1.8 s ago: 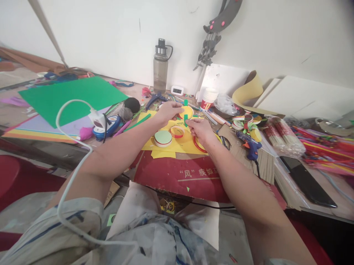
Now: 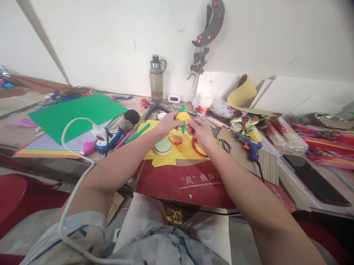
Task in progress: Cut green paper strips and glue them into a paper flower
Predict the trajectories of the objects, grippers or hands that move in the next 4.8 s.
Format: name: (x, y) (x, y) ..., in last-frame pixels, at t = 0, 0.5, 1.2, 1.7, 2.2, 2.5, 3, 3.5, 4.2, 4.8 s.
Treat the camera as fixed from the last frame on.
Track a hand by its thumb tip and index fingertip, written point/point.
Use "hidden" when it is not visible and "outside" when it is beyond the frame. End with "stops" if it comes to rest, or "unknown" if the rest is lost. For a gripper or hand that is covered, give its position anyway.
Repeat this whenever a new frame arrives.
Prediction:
yellow round paper piece with green strips: (183, 119) (184, 118) (185, 117) (185, 117) (182, 118) (176, 113) (176, 113) (178, 116) (185, 121) (183, 119)
pen with red ends: hidden hidden hidden hidden hidden hidden hidden (218, 116) (197, 123) (193, 127)
left hand: (184, 124)/(184, 120) (184, 125)/(185, 121) (186, 118)/(183, 119) (187, 117)/(181, 120) (182, 123)/(181, 119) (177, 116)/(176, 112) (176, 115)/(176, 111) (178, 117)/(178, 114) (187, 123)/(187, 116) (189, 116)/(188, 117)
right hand: (184, 117)/(189, 125) (185, 118)/(190, 125) (186, 117)/(191, 124) (185, 116)/(189, 125) (185, 118)/(188, 124) (219, 105)/(215, 108) (207, 132)/(211, 132) (212, 114)/(214, 108) (188, 120)/(198, 115) (187, 119)/(194, 116)

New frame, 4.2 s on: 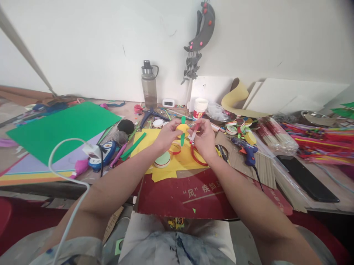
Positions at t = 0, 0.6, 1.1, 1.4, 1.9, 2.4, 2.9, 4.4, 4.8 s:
pen with red ends: (195, 132) (192, 137) (208, 140) (209, 140) (211, 142) (203, 140) (201, 141) stops
left hand: (185, 133)/(184, 125) (187, 127)/(186, 127) (189, 127)/(184, 129) (185, 125)/(184, 125) (190, 129)/(185, 126) (191, 129)/(186, 127) (192, 130)/(187, 126) stops
right hand: (186, 129)/(195, 124) (185, 130)/(192, 125) (197, 127)/(194, 126) (196, 128)/(193, 127) (195, 130)/(193, 127) (190, 131)/(189, 128) stops

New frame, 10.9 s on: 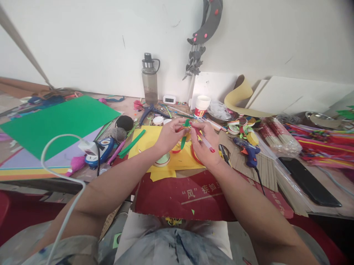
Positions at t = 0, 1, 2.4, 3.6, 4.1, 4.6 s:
yellow round paper piece with green strips: (186, 132) (181, 129) hidden (155, 112) (147, 107) (154, 113)
left hand: (193, 131)/(190, 125) (185, 123)/(182, 118) unknown
right hand: (192, 130)/(192, 127) (196, 128)/(192, 125) (200, 134)/(194, 130) (188, 134)/(184, 136) (169, 128)/(172, 120) (170, 125)/(171, 114)

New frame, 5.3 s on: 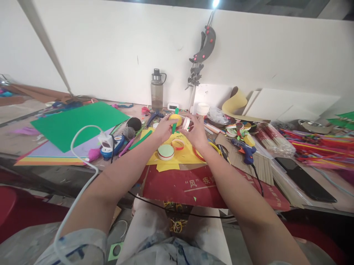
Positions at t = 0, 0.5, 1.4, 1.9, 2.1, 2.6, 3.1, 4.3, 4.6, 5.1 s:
yellow round paper piece with green strips: (175, 120) (175, 121) (181, 120) (183, 121) (183, 121) (184, 120) (183, 117) (150, 104) (152, 105) (153, 105)
white round cap: (186, 123) (187, 120) (184, 122) (186, 122) (186, 122) (186, 121) (184, 119) (184, 129) stops
left hand: (181, 121)/(178, 116) (179, 122)/(177, 117) (180, 114)/(183, 109) (181, 116)/(187, 108) (183, 116)/(186, 107) (180, 115)/(187, 107) (180, 112)/(184, 107) (141, 98)/(149, 92) (144, 100)/(152, 94) (145, 99)/(154, 94)
right hand: (181, 129)/(182, 115) (180, 126)/(184, 112) (179, 127)/(184, 115) (182, 129)/(185, 116) (182, 129)/(185, 116) (182, 127)/(184, 114) (182, 124)/(185, 112) (182, 135)/(183, 126) (173, 132)/(173, 125) (166, 124)/(161, 124)

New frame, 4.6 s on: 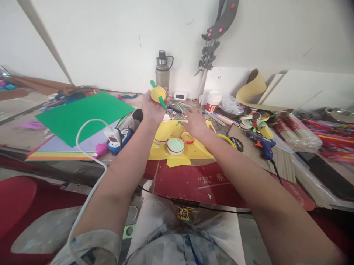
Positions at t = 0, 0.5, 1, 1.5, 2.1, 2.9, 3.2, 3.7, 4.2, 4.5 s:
yellow round paper piece with green strips: (158, 94) (160, 94) (180, 109) (184, 109) (184, 107) (188, 107) (190, 107) stops
white round cap: (166, 118) (167, 114) (192, 110) (202, 110) (201, 107) (197, 109) stops
left hand: (150, 88)/(158, 81) (151, 87)/(160, 80) (178, 98)/(184, 102) (180, 97)/(190, 103) (182, 99)/(190, 98) (188, 105)/(191, 89) (189, 107)/(191, 89) (184, 101)/(192, 97) (182, 99)/(192, 99) (186, 101)/(193, 101)
right hand: (182, 123)/(181, 116) (174, 115)/(168, 115) (195, 108)/(200, 111) (198, 109)/(200, 107) (191, 113)/(199, 100) (187, 115)/(194, 105) (188, 114)/(195, 104) (197, 107)/(198, 104) (196, 110)/(191, 109) (197, 111)/(192, 111)

